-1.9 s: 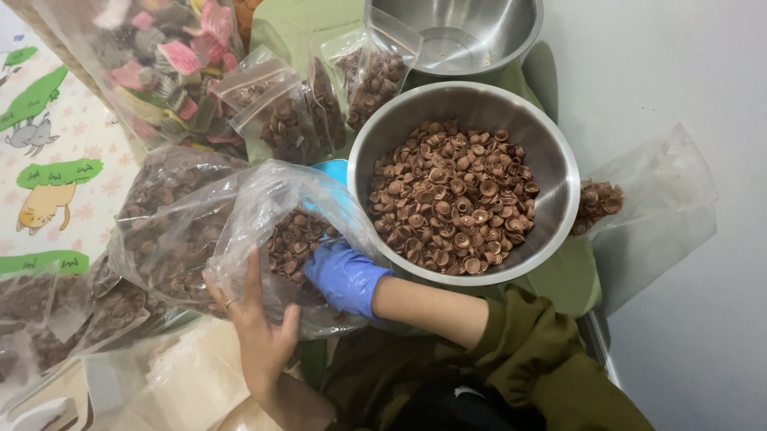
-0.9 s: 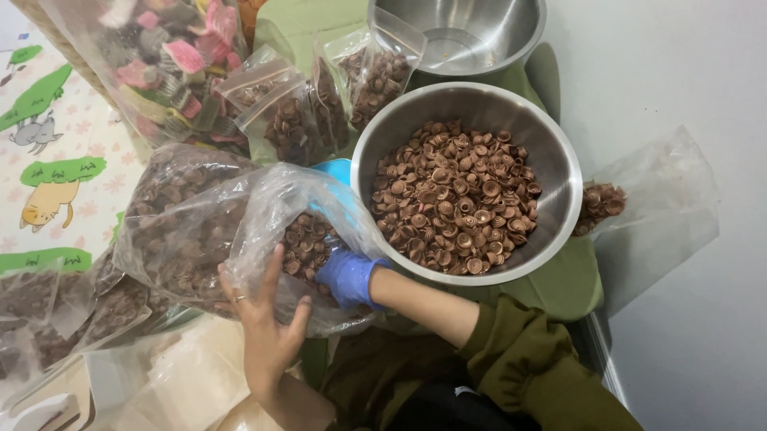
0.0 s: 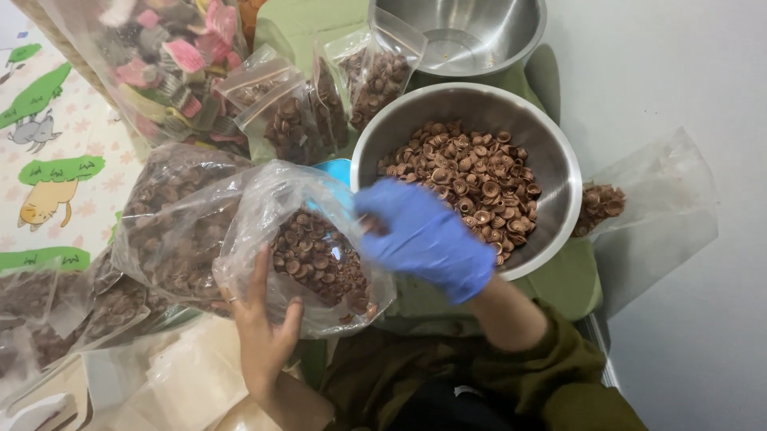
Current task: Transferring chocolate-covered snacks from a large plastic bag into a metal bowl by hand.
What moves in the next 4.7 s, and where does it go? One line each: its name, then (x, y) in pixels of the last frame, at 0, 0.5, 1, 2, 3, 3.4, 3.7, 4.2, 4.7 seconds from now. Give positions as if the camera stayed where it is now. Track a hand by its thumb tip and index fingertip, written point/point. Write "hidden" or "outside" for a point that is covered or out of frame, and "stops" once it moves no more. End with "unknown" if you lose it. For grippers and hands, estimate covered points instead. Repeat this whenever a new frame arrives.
large clear plastic bag of chocolate snacks: (246, 237) (245, 241) (244, 240) (257, 232) (266, 246) (263, 247) (241, 246) (248, 245) (251, 243)
handful of chocolate snacks: (372, 223) (455, 179) hidden hidden hidden hidden hidden hidden hidden
left hand: (296, 302)/(262, 246) (295, 304)/(260, 249) (301, 299)/(272, 251) (142, 217)/(131, 215) (181, 268)/(145, 249) (335, 356)/(238, 304) (265, 278)/(230, 290) (260, 280)/(246, 257) (266, 271)/(248, 250)
right hand: (368, 231)/(368, 239) (451, 190)/(447, 163) (333, 294)/(322, 286) (316, 319)/(292, 254) (277, 287)/(273, 256) (299, 321)/(292, 277) (323, 289)/(276, 261) (331, 311)/(307, 242) (319, 308)/(306, 246)

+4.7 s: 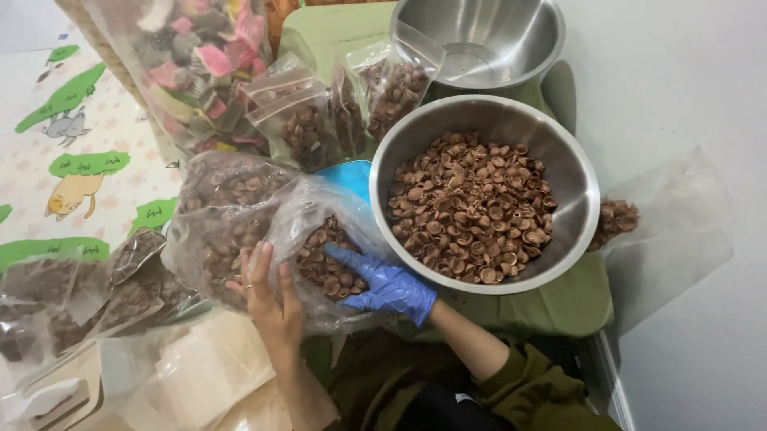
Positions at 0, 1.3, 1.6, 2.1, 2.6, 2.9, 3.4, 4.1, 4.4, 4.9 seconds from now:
handful of chocolate snacks: hidden hidden hidden hidden hidden hidden (322, 264) (445, 193) hidden hidden
right hand: (335, 306)/(324, 245) (342, 298)/(330, 251) (343, 299)/(330, 253) (331, 293)/(321, 243) (324, 292)/(309, 261) (319, 288)/(314, 265) (307, 272)/(316, 250) (422, 201)/(436, 181) (383, 238)/(380, 213) (311, 283)/(298, 240)

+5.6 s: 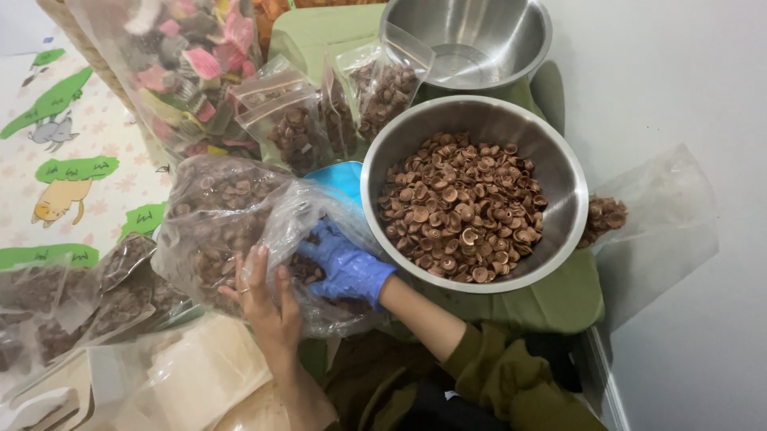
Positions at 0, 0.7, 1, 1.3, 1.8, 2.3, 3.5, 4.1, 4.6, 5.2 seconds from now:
handful of chocolate snacks: hidden hidden hidden hidden (318, 271) (380, 217) hidden hidden hidden hidden
right hand: (301, 287)/(277, 239) (346, 315)/(319, 245) (332, 314)/(304, 253) (323, 300)/(299, 256) (328, 268)/(305, 268) (383, 221)/(359, 204) (364, 312)/(354, 306) (304, 282)/(273, 245) (319, 282)/(301, 269) (337, 295)/(299, 251)

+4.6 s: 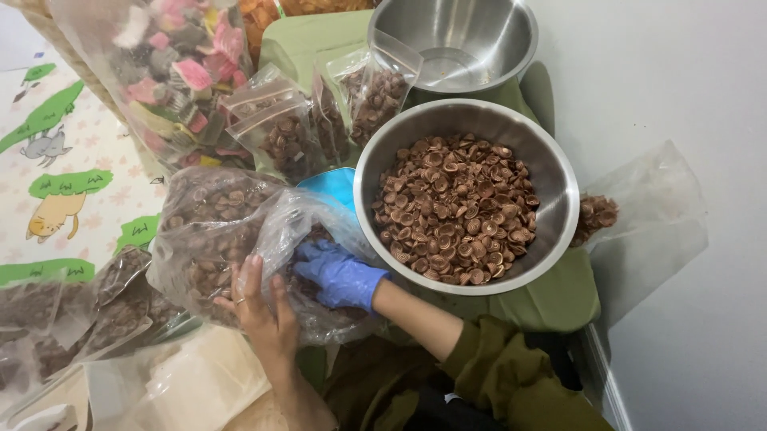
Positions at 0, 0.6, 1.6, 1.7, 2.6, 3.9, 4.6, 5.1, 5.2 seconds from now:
handful of chocolate snacks: hidden hidden (317, 291) (316, 289) (360, 241) hidden hidden hidden hidden
right hand: (316, 289)/(299, 276) (335, 302)/(296, 259) (320, 298)/(301, 290) (323, 296)/(303, 292) (342, 233)/(336, 237) (362, 320)/(322, 262) (352, 319)/(308, 286) (346, 298)/(308, 277) (342, 304)/(299, 272)

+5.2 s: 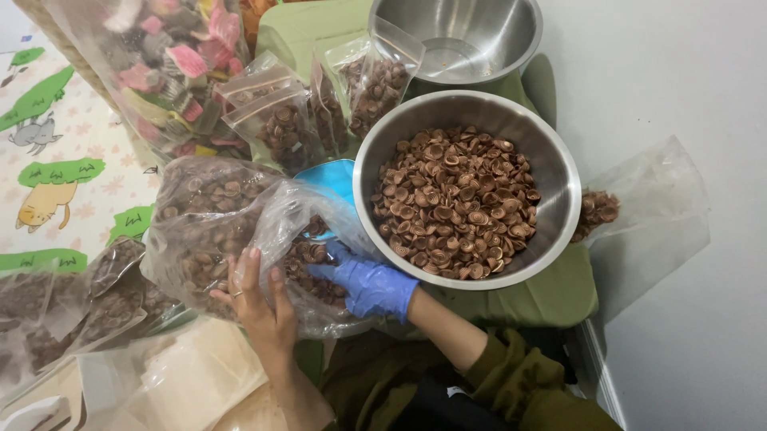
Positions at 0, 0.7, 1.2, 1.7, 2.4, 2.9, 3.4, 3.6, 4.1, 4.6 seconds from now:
handful of chocolate snacks: hidden hidden hidden hidden (315, 277) (384, 207) hidden hidden hidden hidden
right hand: (340, 297)/(296, 265) (330, 286)/(302, 268) (332, 291)/(313, 272) (331, 289)/(323, 276) (310, 288)/(305, 277) (378, 219)/(368, 206) (365, 248)/(353, 220) (331, 290)/(315, 272) (285, 271)/(278, 238) (327, 290)/(320, 277)

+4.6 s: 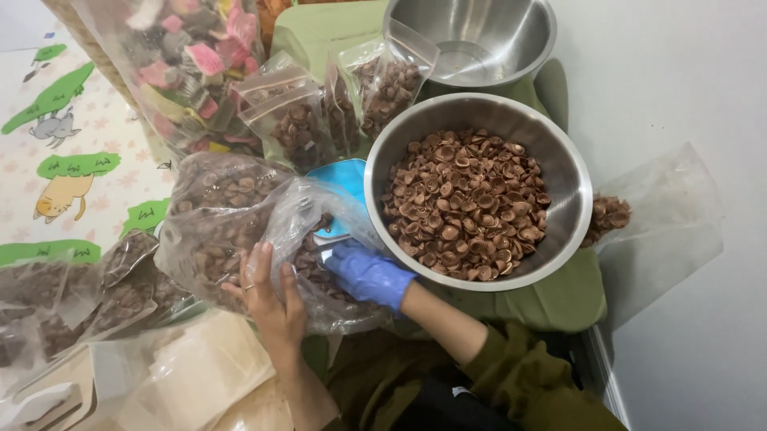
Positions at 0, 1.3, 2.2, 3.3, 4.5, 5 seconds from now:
handful of chocolate snacks: hidden hidden (339, 275) (435, 206) hidden hidden
right hand: (336, 286)/(330, 273) (361, 300)/(301, 277) (338, 281)/(324, 275) (425, 213)/(422, 185) (323, 288)/(285, 264) (317, 302)/(283, 269)

